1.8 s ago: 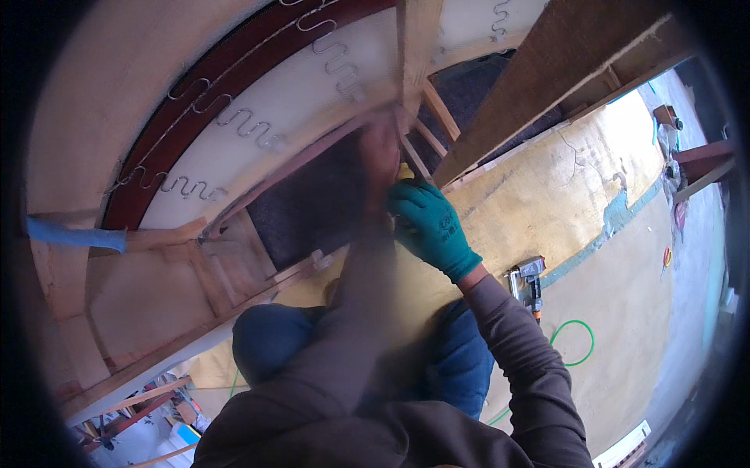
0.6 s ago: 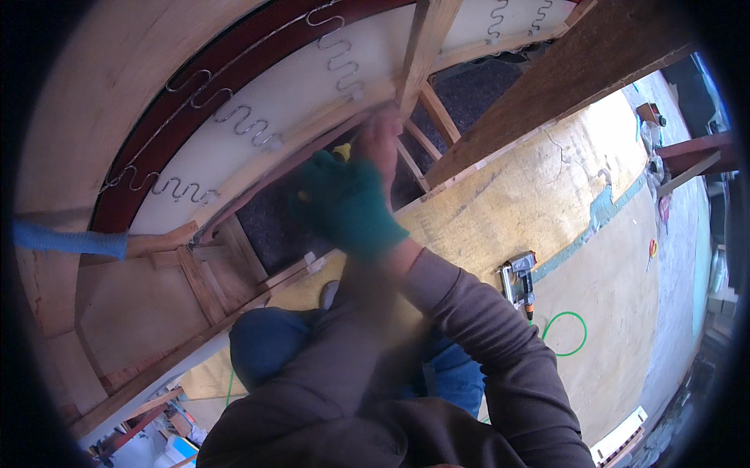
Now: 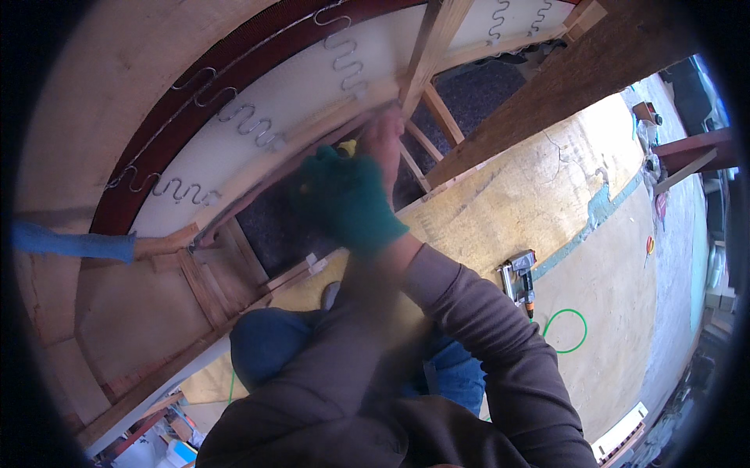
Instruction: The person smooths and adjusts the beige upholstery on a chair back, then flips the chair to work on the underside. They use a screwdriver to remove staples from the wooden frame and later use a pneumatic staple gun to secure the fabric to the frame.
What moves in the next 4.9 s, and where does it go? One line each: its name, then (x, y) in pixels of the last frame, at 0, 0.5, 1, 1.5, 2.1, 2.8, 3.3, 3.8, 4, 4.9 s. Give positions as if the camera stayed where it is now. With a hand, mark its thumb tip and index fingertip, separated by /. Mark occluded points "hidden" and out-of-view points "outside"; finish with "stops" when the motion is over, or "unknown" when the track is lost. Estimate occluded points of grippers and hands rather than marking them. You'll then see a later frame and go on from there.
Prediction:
yellow-handled screwdriver: (348, 147) (341, 155) (336, 149) (330, 146) (341, 155) (372, 169) (411, 182) (560, 226) (537, 171) (458, 125)
right hand: (304, 188)/(309, 170) (296, 199)/(308, 185) (287, 190)/(300, 176) (281, 185)/(296, 176) (301, 192)/(300, 184) (358, 211)/(385, 163) (417, 201)/(417, 182) (568, 249)/(563, 228) (547, 184)/(542, 165) (481, 146)/(475, 127)

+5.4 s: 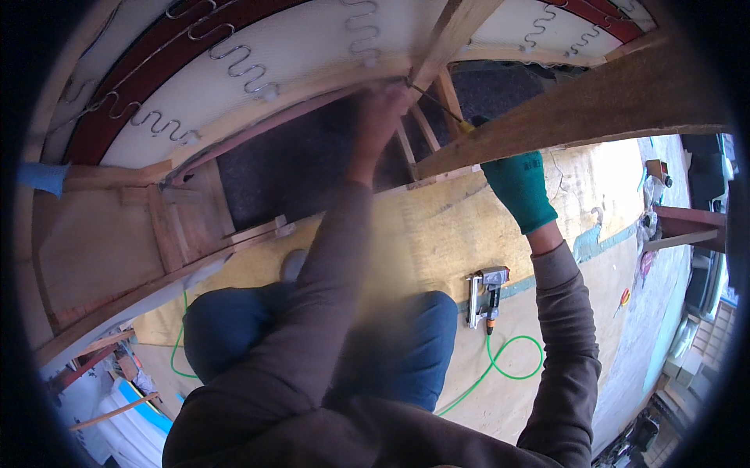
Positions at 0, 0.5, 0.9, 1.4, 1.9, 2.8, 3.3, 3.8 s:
yellow-handled screwdriver: (463, 123) (463, 125) (470, 117) (476, 109) (476, 105) (476, 111) (475, 118) (476, 111)
right hand: (481, 151)/(480, 138) (480, 157)/(478, 152) (484, 135)/(482, 117) (492, 126)/(486, 101) (491, 120)/(488, 96) (492, 137)/(495, 109) (486, 143)/(487, 118) (493, 138)/(494, 113)

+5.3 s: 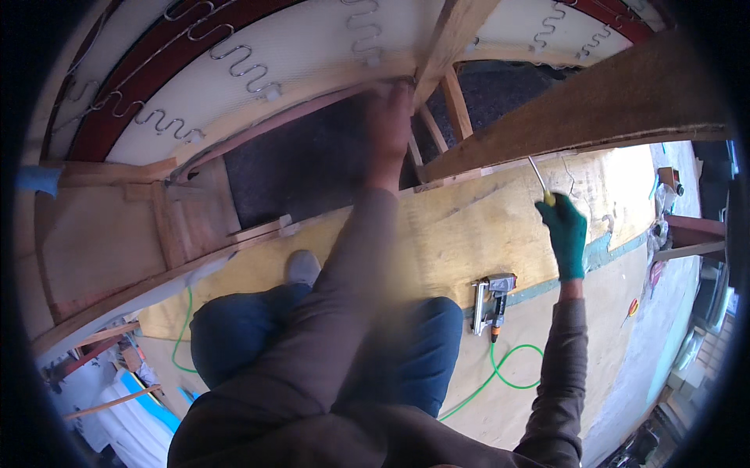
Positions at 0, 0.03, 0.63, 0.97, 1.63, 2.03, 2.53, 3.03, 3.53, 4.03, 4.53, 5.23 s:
yellow-handled screwdriver: (547, 195) (547, 205) (571, 227) (571, 227) (571, 227) (571, 227) (571, 227) (563, 229) (567, 207) (472, 102) (464, 103) (465, 91)
beige upholstery fabric: (325, 102) (325, 102) (324, 98) (323, 100) (323, 101) (295, 109) (314, 100) (303, 104) (311, 100) (308, 107) stops
left hand: (405, 86)/(411, 96) (404, 84)/(410, 94) (404, 91)/(402, 97) (390, 96)/(397, 102) (399, 104)/(393, 103) (383, 106)/(388, 90) (370, 92)/(373, 102) (367, 84)/(376, 92) (381, 84)/(383, 95) (385, 90)/(387, 96) (388, 91)/(390, 95) (388, 88)/(392, 106)
right hand: (539, 200)/(545, 197) (540, 213)/(544, 212) (403, 136)/(395, 121) (414, 85)/(398, 79) (406, 87)/(391, 86) (393, 99)/(386, 96) (564, 240)/(573, 237) (563, 241)/(567, 242) (566, 225)/(563, 203) (517, 129)/(513, 109) (520, 126)/(519, 106) (521, 95)/(523, 84)

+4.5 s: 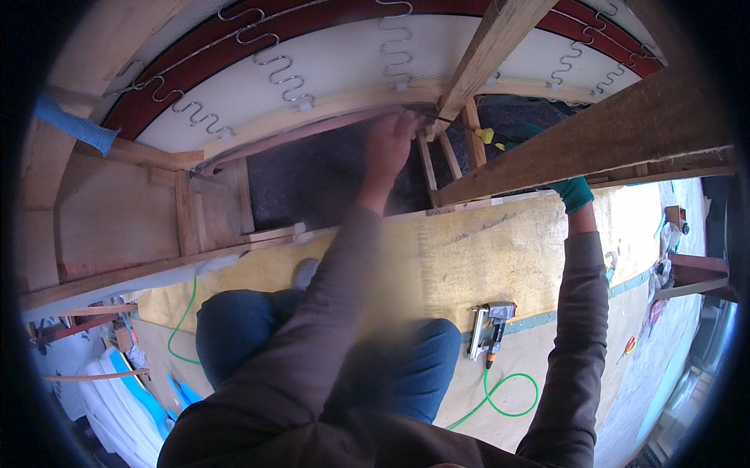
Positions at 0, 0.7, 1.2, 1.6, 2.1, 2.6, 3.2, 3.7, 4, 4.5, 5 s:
yellow-handled screwdriver: (482, 133) (484, 123) (481, 113) (480, 113) (480, 109) (480, 107) (473, 194) (454, 295) (375, 250) (324, 148) (322, 124)
beige upholstery fabric: (334, 122) (334, 122) (339, 120) (336, 120) (340, 120) (338, 120) (332, 123) (334, 123) (331, 125) (324, 129) (361, 121)
left hand: (411, 116)/(413, 119) (413, 113)/(415, 130) (413, 115)/(415, 127) (411, 115)/(414, 124) (413, 117)/(416, 121) (413, 117)/(414, 121) (408, 118)/(414, 127) (393, 114)/(401, 126) (395, 121)/(404, 131) (399, 126)/(404, 132) (399, 127)/(403, 133)
right hand: (533, 159)/(534, 140) (535, 129)/(539, 119) (518, 94)/(511, 91) (520, 93)/(511, 94) (515, 79)/(506, 86) (516, 70)/(505, 83) (582, 140)/(563, 141) (458, 310)/(442, 298) (372, 284)/(368, 253) (294, 167)/(288, 153) (302, 114)/(292, 115)

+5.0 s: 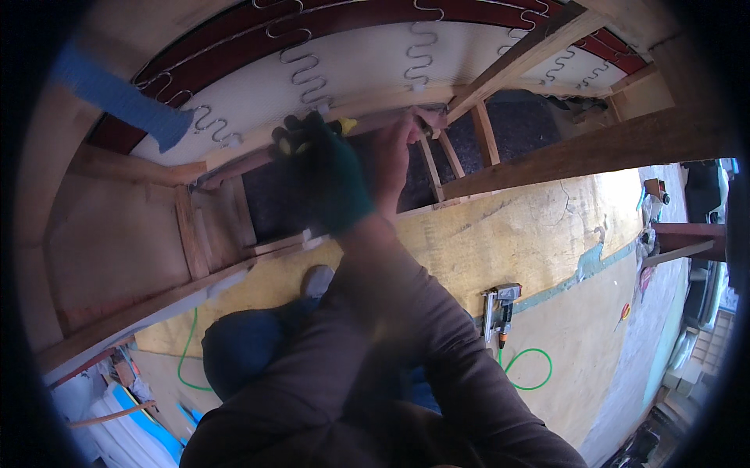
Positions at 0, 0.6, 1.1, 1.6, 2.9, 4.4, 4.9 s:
yellow-handled screwdriver: (346, 126) (381, 117) (390, 122) (380, 120) (462, 253) (535, 346) (535, 346)
beige upholstery fabric: (369, 122) (296, 146) (311, 141) (296, 144) (348, 124) stops
right hand: (323, 116)/(309, 117) (351, 107)/(342, 104) (348, 149)/(351, 124) (340, 126)/(340, 114) (459, 280)/(448, 275) (434, 116)/(417, 122) (423, 115)/(418, 112)

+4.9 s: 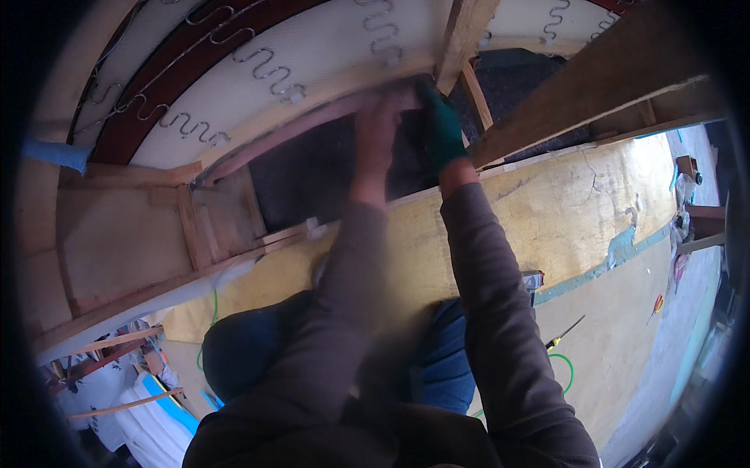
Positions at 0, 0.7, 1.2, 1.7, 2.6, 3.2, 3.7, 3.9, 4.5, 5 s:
pneumatic staple gun with green hose: (533, 283) (533, 283) (533, 283) (533, 283) (533, 283) (533, 283) (533, 283) (519, 296) (513, 295) (437, 135)
beige upholstery fabric: (340, 108) (326, 111) (328, 110) (331, 110) (299, 124) (300, 122) (419, 81) stops
left hand: (395, 100)/(399, 107) (408, 119)/(422, 91) (411, 120)/(428, 97) (416, 122)/(430, 90) (403, 104)/(421, 72) (410, 76)/(419, 66) (427, 64)/(420, 51) (424, 59)/(417, 50) (424, 60)/(415, 52) (429, 61)/(424, 50)
right hand: (413, 90)/(410, 89) (409, 101)/(409, 95) (415, 111)/(413, 110) (412, 111)/(412, 102) (413, 100)/(413, 83) (426, 85)/(424, 80) (528, 288)/(541, 282) (520, 299)/(531, 293) (494, 302)/(487, 281) (409, 137)/(414, 126)

